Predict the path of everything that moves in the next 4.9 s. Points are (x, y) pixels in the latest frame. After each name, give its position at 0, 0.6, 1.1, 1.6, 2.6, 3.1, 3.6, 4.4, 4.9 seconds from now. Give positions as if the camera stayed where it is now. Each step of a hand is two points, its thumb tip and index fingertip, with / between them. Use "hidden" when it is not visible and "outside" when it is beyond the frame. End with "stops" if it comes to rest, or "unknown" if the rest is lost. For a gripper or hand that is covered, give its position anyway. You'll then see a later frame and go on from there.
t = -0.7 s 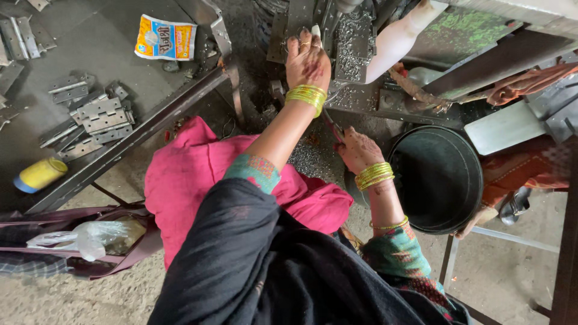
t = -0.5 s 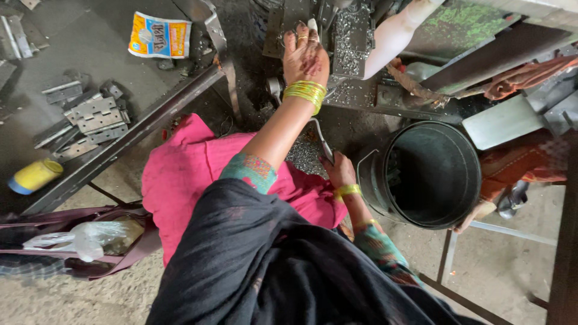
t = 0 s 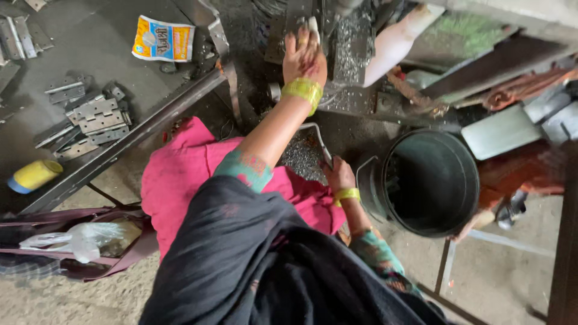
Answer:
bent metal lever handle: (323, 149) (326, 147) (326, 117) (326, 117) (324, 148) (326, 145) (332, 138) (332, 137) (325, 147)
steel hinge leaf: (315, 25) (312, 14) (318, 51) (311, 53) (313, 27) (315, 12) (314, 22) (316, 19) (316, 15)
left hand: (309, 43)/(311, 28) (310, 48)/(312, 32) (317, 73)/(323, 59) (314, 72)/(315, 60) (309, 51)/(308, 29) (315, 37)/(316, 14) (315, 37)/(315, 15) (315, 45)/(321, 21) (311, 36)/(314, 20)
right hand: (320, 161)/(330, 164) (321, 160)/(334, 162) (343, 118)/(352, 106) (337, 125)/(343, 114) (321, 162)/(331, 163) (324, 161)/(336, 162) (329, 153)/(343, 158) (329, 150)/(343, 153) (321, 160)/(333, 165)

